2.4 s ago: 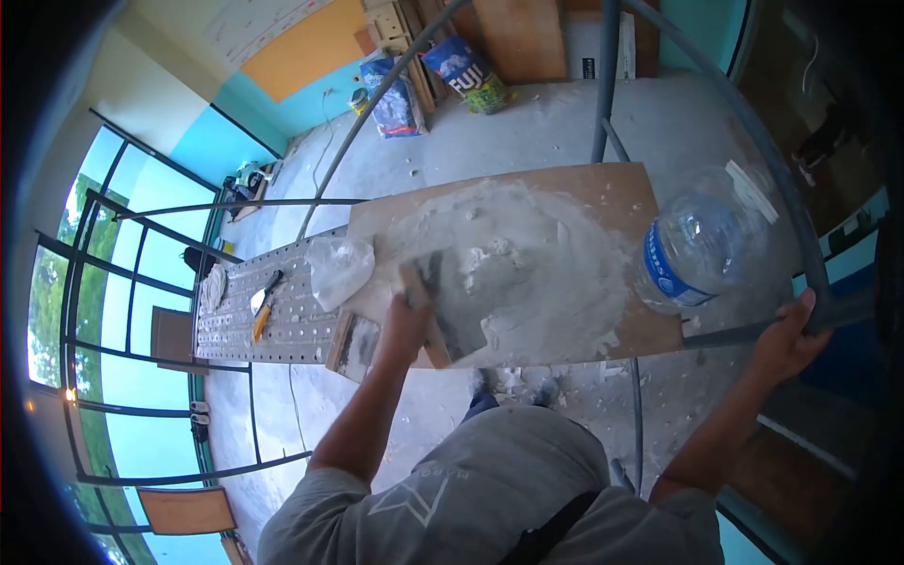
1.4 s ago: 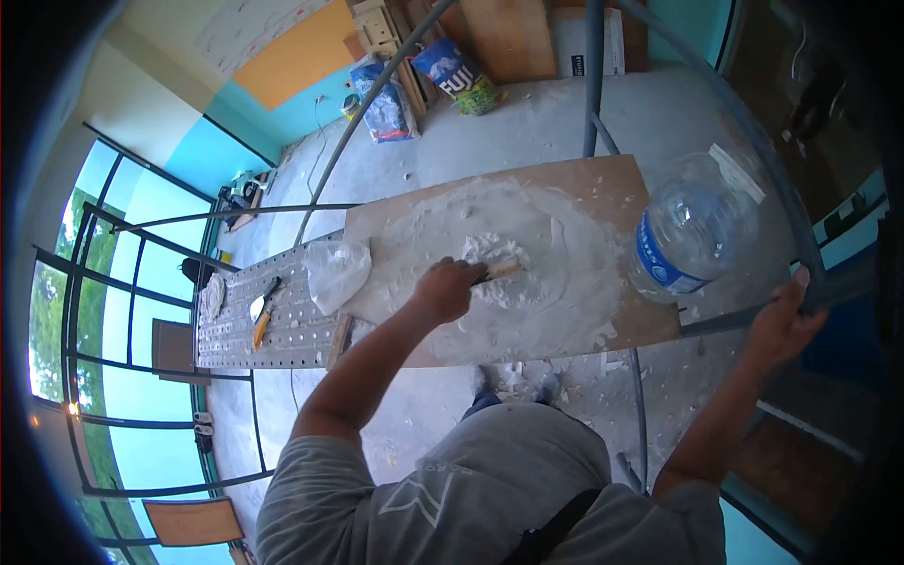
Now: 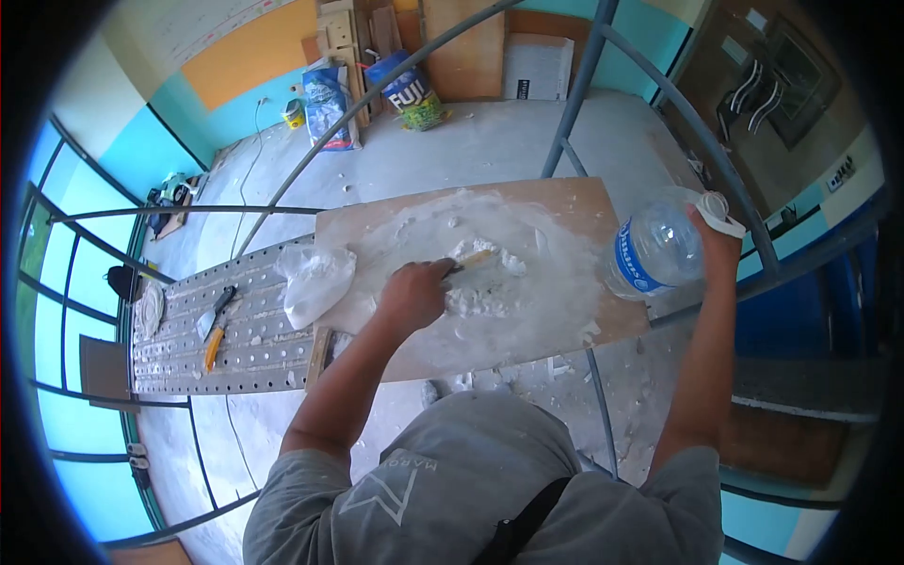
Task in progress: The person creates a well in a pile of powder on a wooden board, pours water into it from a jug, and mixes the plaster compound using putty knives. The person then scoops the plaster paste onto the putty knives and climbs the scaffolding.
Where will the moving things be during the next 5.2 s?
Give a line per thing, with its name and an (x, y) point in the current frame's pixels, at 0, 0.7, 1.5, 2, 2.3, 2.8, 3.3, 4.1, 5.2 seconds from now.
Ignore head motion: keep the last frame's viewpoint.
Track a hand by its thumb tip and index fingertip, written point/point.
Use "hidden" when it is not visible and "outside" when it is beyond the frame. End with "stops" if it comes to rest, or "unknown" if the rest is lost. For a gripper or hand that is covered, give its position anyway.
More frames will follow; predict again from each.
clear water jug with blue label: (661, 247) (666, 285) (591, 360) (579, 369) (576, 366) (574, 365) (575, 362) (578, 361) (657, 267)
wide putty knife with orange wooden grip: (463, 264) (447, 271) stops
left hand: (446, 289)/(450, 265) (518, 347)/(502, 306) (558, 412)/(566, 366) (548, 416)/(565, 392) (545, 410)/(565, 396) (541, 406)/(566, 398) (542, 404)/(568, 399) (548, 402)/(572, 400) (467, 274)/(462, 255)
right hand: (688, 207)/(701, 201) (709, 264)/(726, 234) (535, 306)/(552, 272) (516, 314)/(545, 278) (509, 314)/(538, 282) (508, 310)/(534, 291) (507, 309)/(528, 289) (507, 309)/(530, 289) (685, 230)/(703, 218)

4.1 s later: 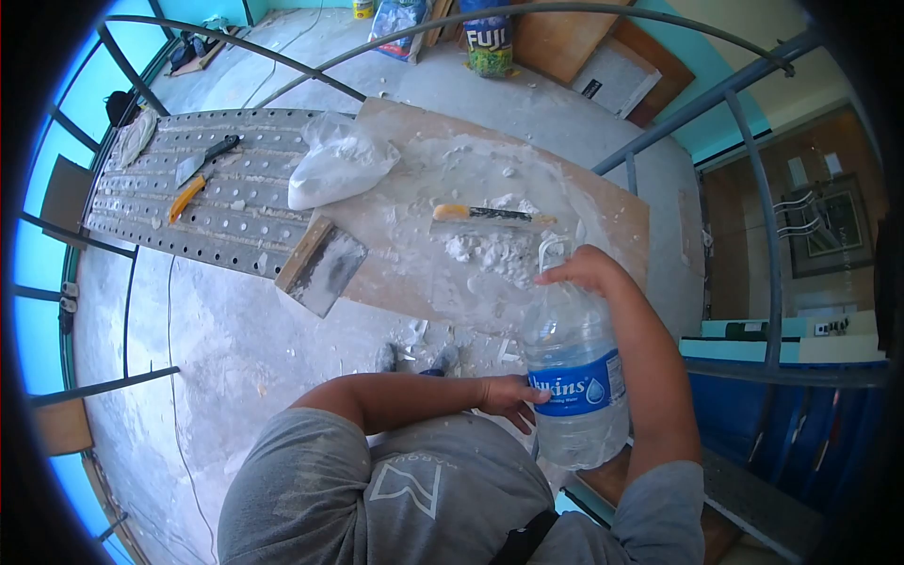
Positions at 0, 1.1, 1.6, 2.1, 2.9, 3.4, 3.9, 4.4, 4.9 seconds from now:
clear water jug with blue label: (575, 363) (686, 312) stops
wide putty knife with orange wooden grip: (494, 218) (494, 211) (389, 221) (416, 162) (438, 153) (409, 149) (484, 214) (515, 173) (510, 230)
smaller putty knife with brown wooden grip: (321, 264) (321, 264) (321, 264) (321, 264) (323, 283) (541, 309) (551, 338) (533, 272) (528, 244)
left hand: (548, 394)/(556, 398) (519, 230)/(520, 208) (412, 192)/(381, 186) (439, 137)/(417, 132) (461, 130)/(443, 118) (422, 129)/(408, 122) (507, 196)/(495, 180) (517, 185)/(510, 162) (510, 244)/(523, 223)
right hand: (542, 284)/(563, 274) (734, 296)/(746, 294) (723, 324)/(754, 315) (730, 366)/(738, 372) (298, 246)/(294, 228) (564, 308)/(579, 295) (576, 336)/(573, 331) (565, 273)/(552, 272) (561, 243)/(548, 238)

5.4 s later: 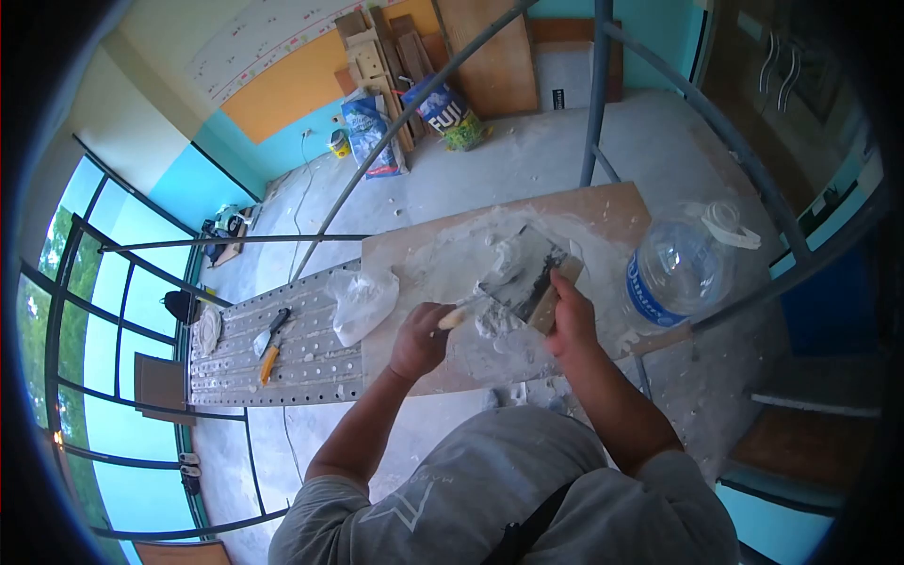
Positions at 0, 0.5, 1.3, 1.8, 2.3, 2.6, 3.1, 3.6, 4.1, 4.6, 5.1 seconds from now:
wide putty knife with orange wooden grip: (470, 305) (439, 280) (464, 255) (457, 315) (392, 263) (446, 305) (498, 300) (481, 337) (554, 335) (521, 249) (498, 236)
smaller putty knife with brown wooden grip: (534, 278) (533, 291) (531, 321) (513, 320) (532, 275) (514, 283) (530, 303) (614, 363) (622, 368) (625, 371) (623, 376)
left hand: (447, 321)/(447, 304) (423, 297)/(420, 280) (438, 226)/(449, 235) (452, 281)/(451, 295) (383, 277)/(376, 262) (453, 319)/(444, 302) (465, 320)/(482, 298) (471, 351)/(487, 336) (568, 344)/(575, 326) (513, 259)/(506, 240) (493, 249)/(498, 240)
right hand: (555, 271)/(542, 268) (548, 281)/(540, 282) (551, 312)/(534, 314) (528, 303)/(510, 304) (547, 264)/(539, 265) (533, 271)/(525, 271) (536, 296)/(548, 285) (631, 357)/(639, 345) (643, 369)/(648, 352) (651, 373)/(657, 363) (643, 374)/(651, 366)

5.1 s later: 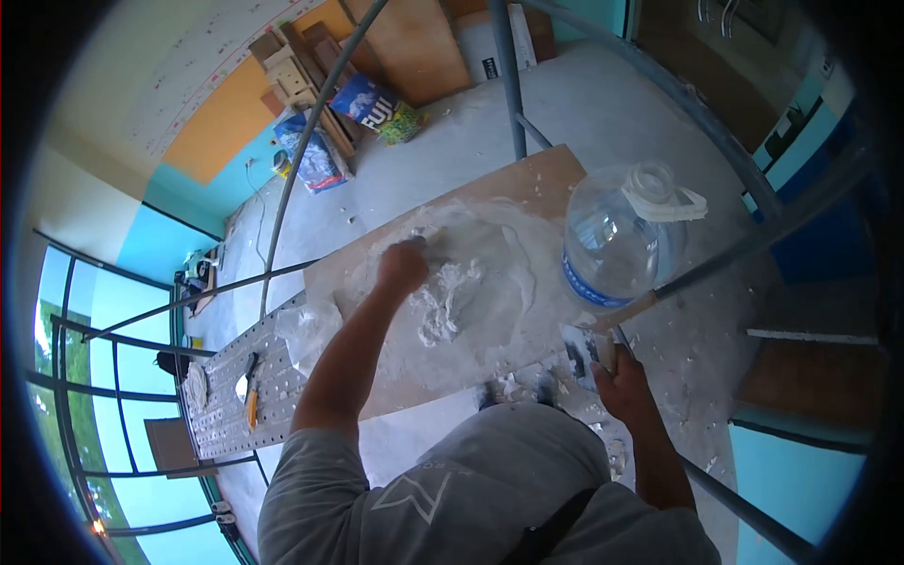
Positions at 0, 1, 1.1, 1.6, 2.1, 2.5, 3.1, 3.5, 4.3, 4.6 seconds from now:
wide putty knife with orange wooden grip: (420, 243) (495, 245) (503, 253) (446, 256) (405, 246) (377, 300) (420, 290) (388, 284) (455, 284) (405, 311)
smaller putty knife with brown wooden grip: (589, 357) (568, 380) (564, 376) (568, 378) (544, 363) (537, 348) (539, 344) (550, 345) (567, 367) (547, 346)
left hand: (416, 258)/(421, 246) (493, 255)/(513, 255) (499, 264)/(520, 268) (438, 264)/(458, 261) (405, 251)/(415, 239) (371, 299)/(367, 290) (412, 278)/(407, 269) (377, 274)/(371, 265) (448, 291)/(461, 277) (396, 331)/(394, 319)
right hand: (597, 365)/(607, 354) (573, 386)/(588, 378) (570, 384)/(585, 376) (573, 383)/(588, 378) (547, 366)/(563, 356) (542, 349)/(559, 336) (546, 345)/(558, 330) (556, 347)/(569, 332) (574, 368)/(587, 361) (554, 346)/(565, 337)

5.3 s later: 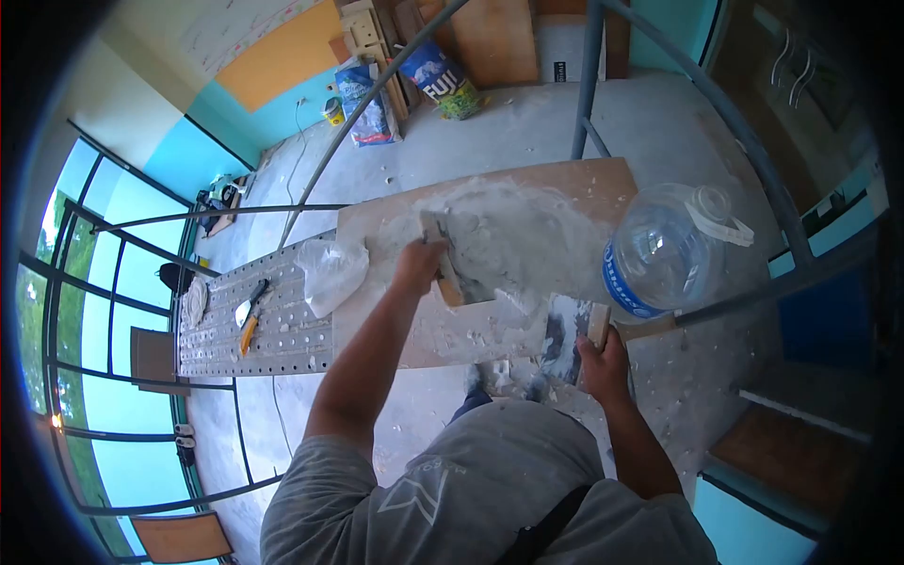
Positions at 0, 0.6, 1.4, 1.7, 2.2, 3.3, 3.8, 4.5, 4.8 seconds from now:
wide putty knife with orange wooden grip: (456, 258) (461, 222) (459, 230) (458, 246) (479, 315) (448, 241) (400, 251) (425, 281) (398, 280)
smaller putty knife with brown wooden grip: (573, 340) (570, 343) (577, 357) (574, 350) (580, 338) (532, 322) (472, 280) (484, 285) (515, 275)
left hand: (447, 250)/(444, 240) (444, 234)/(456, 222) (464, 219)/(459, 208) (458, 247)/(451, 232) (477, 325)/(474, 309) (425, 260)/(427, 241) (393, 280)/(393, 262) (400, 304)/(406, 286) (376, 298)/(388, 279)
right hand: (583, 339)/(592, 330) (579, 341)/(589, 334) (585, 361)/(598, 352) (583, 351)/(596, 345) (587, 338)/(595, 329) (553, 312)/(548, 312) (489, 271)/(484, 269) (504, 278)/(498, 273) (535, 267)/(531, 263)

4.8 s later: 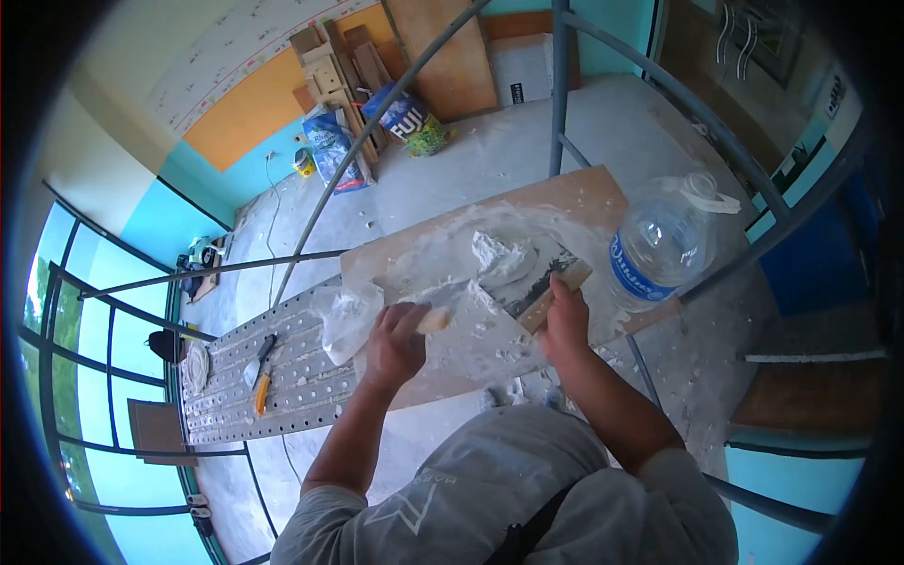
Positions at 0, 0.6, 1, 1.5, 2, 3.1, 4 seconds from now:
wide putty knife with orange wooden grip: (435, 308) (463, 260) (459, 307) (426, 304) (490, 300) (508, 225) (450, 272)
smaller putty knife with brown wooden grip: (540, 285) (539, 334) (501, 334) (528, 290) (569, 338) (611, 364) (600, 348)
left hand: (415, 329)/(426, 307) (449, 248)/(439, 238) (454, 278)/(469, 293) (416, 326)/(408, 307) (488, 303)/(498, 290) (508, 229)/(518, 214) (440, 289)/(431, 273)
right hand: (558, 274)/(550, 272) (556, 320)/(549, 322) (522, 313)/(504, 317) (546, 277)/(537, 277) (578, 335)/(586, 327) (621, 363)/(627, 358) (611, 345)/(616, 338)

